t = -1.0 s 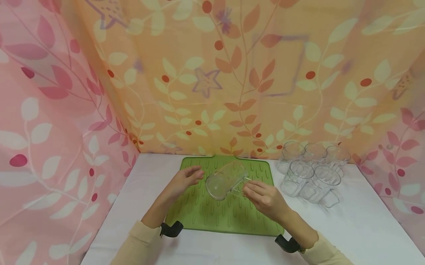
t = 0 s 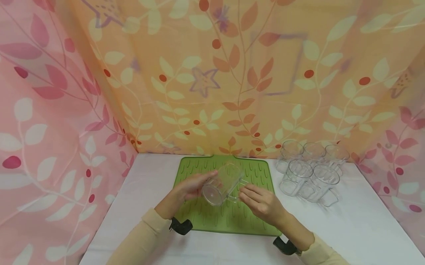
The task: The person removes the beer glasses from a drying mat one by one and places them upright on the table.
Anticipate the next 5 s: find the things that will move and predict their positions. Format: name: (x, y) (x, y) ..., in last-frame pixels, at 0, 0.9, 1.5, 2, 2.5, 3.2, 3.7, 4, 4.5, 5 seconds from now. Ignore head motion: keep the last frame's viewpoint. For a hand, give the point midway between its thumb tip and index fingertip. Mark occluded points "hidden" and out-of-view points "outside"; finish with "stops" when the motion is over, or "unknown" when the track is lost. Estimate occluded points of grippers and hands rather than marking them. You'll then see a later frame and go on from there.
clear glass beer mug: (223, 184) (223, 186) (223, 183) (225, 186) (225, 190) (226, 193) (226, 194) (226, 194) (227, 195) (227, 197)
left hand: (218, 177) (217, 179) (218, 182) (220, 184) (221, 189) (219, 192) (219, 193) (219, 194) (219, 195) (221, 198)
right hand: (239, 198) (237, 199) (241, 198) (249, 183) (247, 185) (246, 188) (246, 188) (246, 189) (247, 191) (247, 194)

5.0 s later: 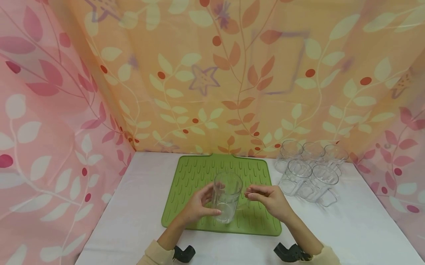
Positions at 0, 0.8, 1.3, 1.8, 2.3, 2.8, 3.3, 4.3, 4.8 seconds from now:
clear glass beer mug: (226, 197) (233, 192) (244, 185) (262, 179) (281, 171) (300, 167) (322, 168) (354, 174) (369, 177)
left hand: (220, 198) (218, 200) (214, 201) (203, 205) (189, 203) (181, 204) (175, 208) (171, 214) (169, 216)
right hand: (246, 195) (254, 192) (268, 188) (287, 184) (307, 180) (325, 177) (350, 181) unknown

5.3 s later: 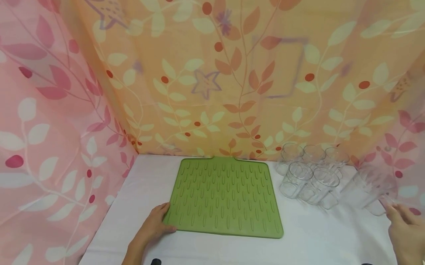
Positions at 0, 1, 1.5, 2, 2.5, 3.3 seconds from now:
clear glass beer mug: (361, 184) (346, 194) stops

